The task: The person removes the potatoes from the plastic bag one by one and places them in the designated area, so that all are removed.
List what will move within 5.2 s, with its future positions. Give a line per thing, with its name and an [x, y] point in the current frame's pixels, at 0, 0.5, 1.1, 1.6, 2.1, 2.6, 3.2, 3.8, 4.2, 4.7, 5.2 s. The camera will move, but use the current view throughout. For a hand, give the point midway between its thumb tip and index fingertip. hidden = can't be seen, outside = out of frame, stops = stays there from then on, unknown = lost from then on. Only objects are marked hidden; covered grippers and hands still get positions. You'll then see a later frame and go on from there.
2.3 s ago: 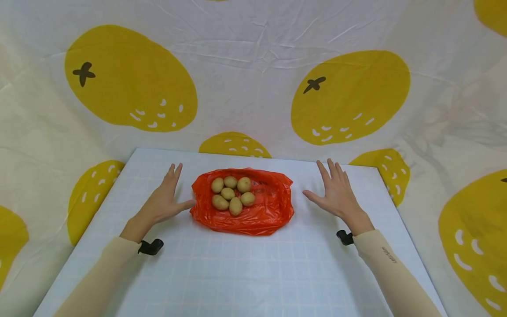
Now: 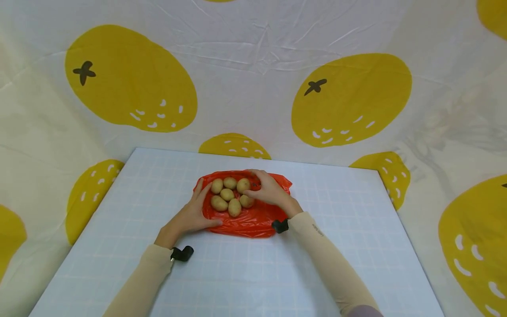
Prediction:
small yellow potato: [243, 185] [243, 185] [243, 185] [243, 186] [242, 185] [242, 183] [247, 179] [261, 171] [276, 167] [294, 168] [301, 177]
right hand: [245, 183] [244, 183] [242, 184] [242, 185] [241, 184] [241, 182] [247, 178] [261, 170] [276, 166] [296, 167] [302, 176]

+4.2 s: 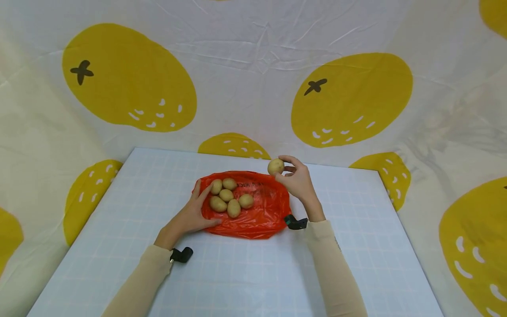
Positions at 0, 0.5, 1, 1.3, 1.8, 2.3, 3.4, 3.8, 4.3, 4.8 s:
small yellow potato: [276, 167] [294, 169] [300, 177] [303, 182] [302, 189] [302, 195] [299, 194] [299, 194] [296, 190] [296, 191]
right hand: [276, 166] [295, 168] [301, 176] [304, 181] [303, 188] [302, 193] [301, 192] stops

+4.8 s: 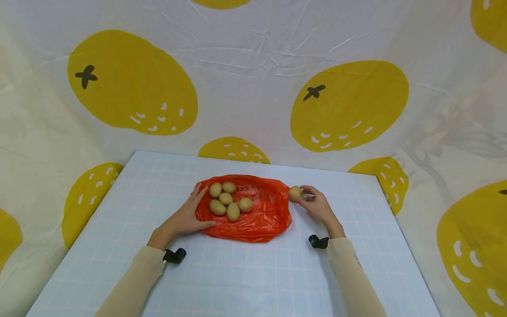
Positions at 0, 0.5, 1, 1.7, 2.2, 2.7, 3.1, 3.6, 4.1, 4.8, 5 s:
right hand: [298, 194] [297, 195] [301, 196] [304, 192] [300, 180] [285, 172] [272, 174] [258, 179] [245, 186] [239, 193] [239, 195]

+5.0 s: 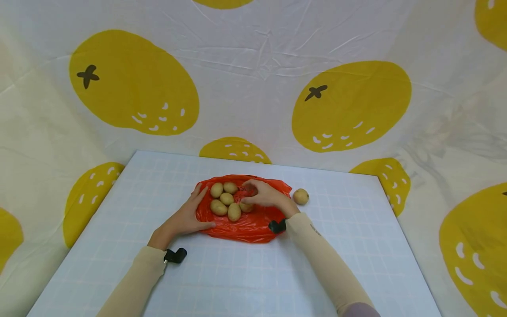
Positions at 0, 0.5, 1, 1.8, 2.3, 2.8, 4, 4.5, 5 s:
small yellow potato: [246, 206] [246, 205] [247, 205] [247, 202] [251, 196] [250, 192] [283, 176] [294, 177] [303, 179]
right hand: [241, 195] [243, 200] [244, 205] [246, 202] [251, 197] [250, 193] [285, 175] [294, 176] [304, 179]

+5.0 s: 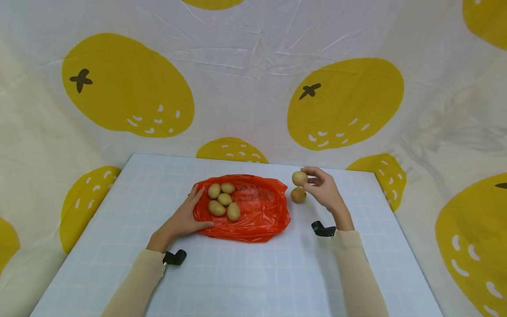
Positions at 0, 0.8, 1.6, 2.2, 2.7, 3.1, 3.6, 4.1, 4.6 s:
small yellow potato: [299, 178] [308, 181] [313, 188] [316, 190] [315, 195] [314, 196] stops
right hand: [301, 178] [310, 180] [314, 186] [317, 190] [317, 193] stops

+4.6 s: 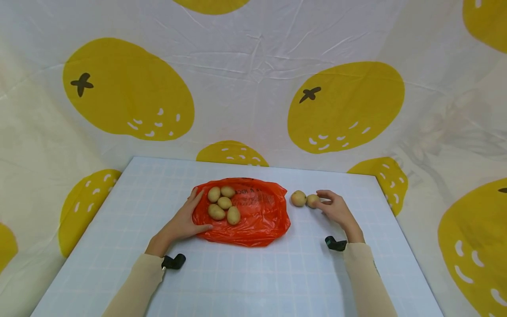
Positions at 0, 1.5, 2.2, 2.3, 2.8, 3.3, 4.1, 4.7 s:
right hand: [315, 198] [285, 174] [256, 182] [252, 184] [239, 195] [232, 199] [230, 206] [229, 214]

